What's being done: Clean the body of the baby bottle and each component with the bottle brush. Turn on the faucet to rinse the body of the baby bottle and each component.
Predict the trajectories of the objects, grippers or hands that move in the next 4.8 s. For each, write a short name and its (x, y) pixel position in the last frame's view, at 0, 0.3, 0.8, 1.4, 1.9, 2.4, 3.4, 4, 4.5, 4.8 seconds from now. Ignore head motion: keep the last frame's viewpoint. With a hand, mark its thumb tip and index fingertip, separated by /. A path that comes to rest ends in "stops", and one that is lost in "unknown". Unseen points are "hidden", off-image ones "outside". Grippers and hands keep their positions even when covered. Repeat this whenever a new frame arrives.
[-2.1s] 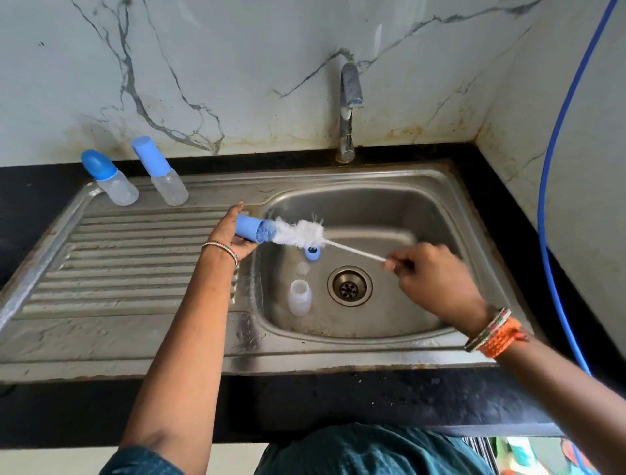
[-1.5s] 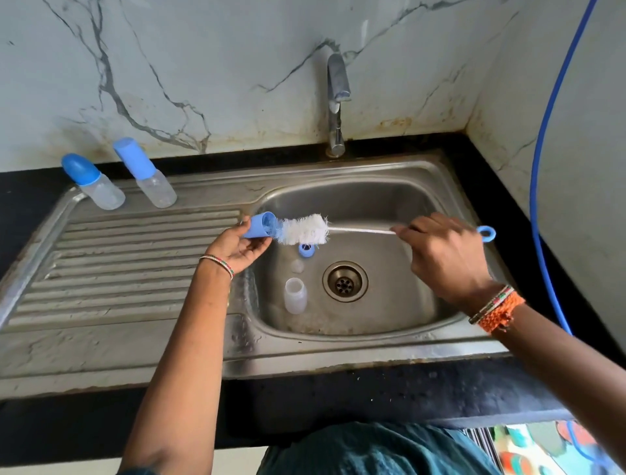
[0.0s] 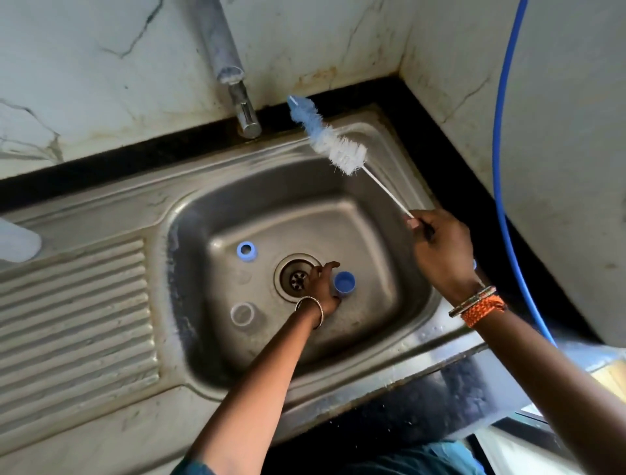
bottle brush with white and blue bristles: (366, 168) (434, 161) (455, 180) stops
clear baby bottle body: (243, 314) (243, 314) (243, 314) (243, 314) (251, 203) (231, 181) (246, 196) (244, 192) (248, 197) (248, 199)
left hand: (335, 299)/(337, 265) (334, 259)/(328, 224) (314, 244)/(315, 223) (196, 292)/(195, 278) (255, 216)/(244, 213) (229, 181)/(218, 178) (243, 184)/(242, 199) (250, 192)/(230, 189) (247, 190)/(237, 198) (222, 186)/(252, 206)
right hand: (414, 219)/(406, 217) (472, 236)/(463, 229) (488, 252)/(500, 238) (248, 339)/(227, 313) (258, 152)/(260, 170) (250, 121)/(245, 124) (245, 168)/(252, 181) (248, 157)/(257, 177) (250, 163)/(250, 180) (245, 161)/(244, 170)

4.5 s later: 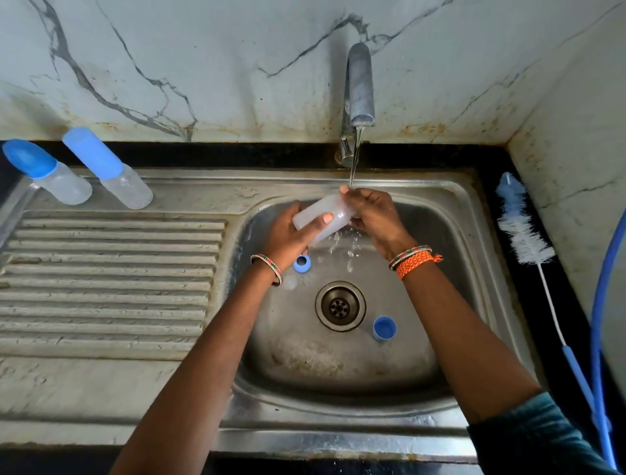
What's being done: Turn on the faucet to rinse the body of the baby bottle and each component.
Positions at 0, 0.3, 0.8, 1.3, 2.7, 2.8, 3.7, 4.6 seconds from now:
clear baby bottle body: (324, 216) (323, 218) (321, 218) (323, 215) (334, 213) (336, 205) (324, 190) (337, 198)
left hand: (332, 214)/(319, 217) (311, 202)/(329, 227) (307, 205)/(325, 227) (306, 206)/(328, 229) (324, 196)/(326, 214) (343, 206)/(327, 199) (305, 168)/(314, 186) (321, 208)/(344, 215)
right hand: (341, 190)/(335, 205) (338, 187)/(334, 194) (336, 188)/(336, 205) (338, 189)/(336, 198) (353, 185)/(353, 202) (364, 179)/(359, 197) (392, 199)/(349, 172) (332, 164)/(346, 176)

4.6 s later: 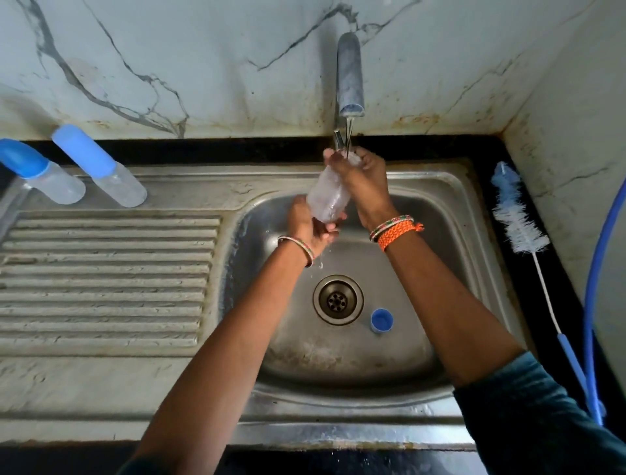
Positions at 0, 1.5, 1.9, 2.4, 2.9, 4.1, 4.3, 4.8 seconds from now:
clear baby bottle body: (331, 191) (340, 173) (343, 171) (331, 189) (332, 186) (343, 196) (335, 200) (341, 204)
left hand: (315, 201)/(338, 208) (317, 193)/(338, 207) (312, 181)/(335, 198) (317, 154)/(329, 167) (332, 161)/(325, 164) (349, 180)/(348, 167) (326, 167)/(335, 164) (292, 199)/(300, 197)
right hand: (324, 157)/(339, 168) (339, 150)/(340, 172) (326, 183)/(351, 153) (319, 219)/(319, 195) (336, 209)/(343, 166) (326, 209)/(344, 171) (321, 197)/(336, 182) (328, 201)/(337, 191)

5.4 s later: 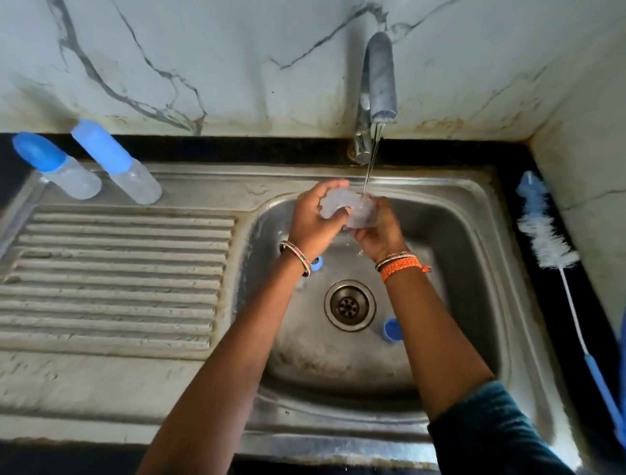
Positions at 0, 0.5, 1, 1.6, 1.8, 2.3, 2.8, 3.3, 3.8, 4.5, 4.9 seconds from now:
clear baby bottle body: (348, 208) (355, 213) (346, 217) (351, 212) (348, 221) (345, 199) (363, 194) (350, 241) (90, 327) outside outside
left hand: (345, 208)/(347, 184) (344, 193)/(348, 198) (334, 211)/(355, 230) (312, 234)/(326, 236) (308, 234)/(319, 234) (306, 238)/(322, 239) (347, 197)/(353, 200) (350, 263)/(343, 237) (42, 334)/(64, 320) outside outside
right hand: (367, 197)/(356, 197) (373, 195)/(360, 200) (337, 194)/(339, 184) (339, 201)/(354, 183) (337, 211)/(353, 195) (333, 186)/(346, 173) (369, 201)/(348, 198) (369, 225)/(352, 244) (67, 321)/(92, 327) outside outside

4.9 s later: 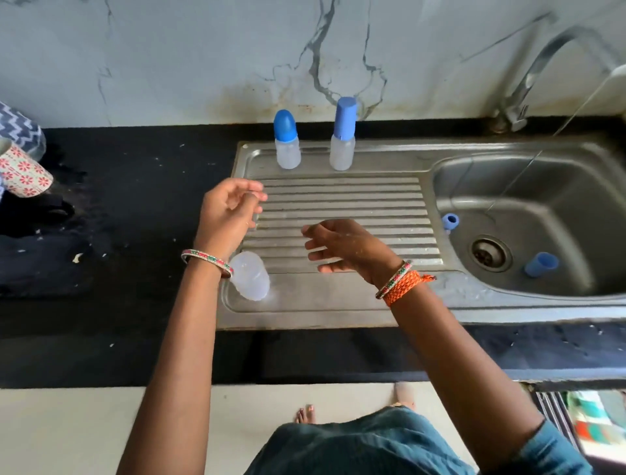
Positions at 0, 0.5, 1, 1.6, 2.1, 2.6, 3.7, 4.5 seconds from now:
blue bottle collar ring: (450, 222) (451, 220) (481, 181) (511, 179) (502, 168) (504, 159) (497, 170) (509, 167)
left hand: (255, 192)/(263, 187) (474, 192)/(487, 189) (486, 178)/(491, 174) (531, 151)/(546, 157) (513, 150)/(532, 156) (519, 141)/(535, 148) (511, 158)/(529, 164) (530, 156)/(541, 169)
right hand: (305, 228)/(302, 238) (465, 215)/(463, 213) (494, 175)/(497, 171) (533, 150)/(522, 167) (535, 141)/(522, 158) (532, 146)/(526, 149) (554, 179)/(531, 155) (538, 155)/(527, 155)

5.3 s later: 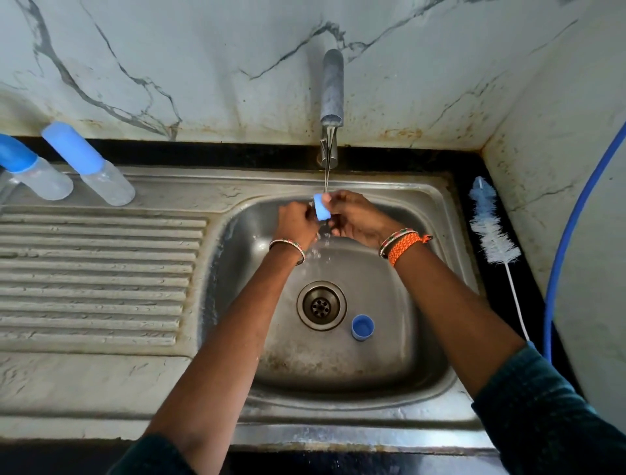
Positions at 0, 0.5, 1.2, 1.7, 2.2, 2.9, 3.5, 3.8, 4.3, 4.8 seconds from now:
blue bottle collar ring: (322, 207) (322, 205) (327, 198) (310, 206) (326, 184) (312, 198) (46, 348) outside stops
left hand: (312, 211)/(314, 221) (313, 199)/(312, 206) (327, 217)/(335, 195) (295, 193)/(318, 203) (298, 194)/(320, 202) (280, 240)/(287, 234) outside outside (41, 320)/(54, 320) (260, 261)/(263, 262)
right hand: (322, 198)/(317, 205) (321, 187)/(314, 204) (325, 212)/(325, 188) (314, 181)/(311, 215) (322, 193)/(316, 176) (302, 210)/(305, 189) (25, 377)/(31, 333) outside (132, 311)/(120, 277) (264, 287)/(268, 272)

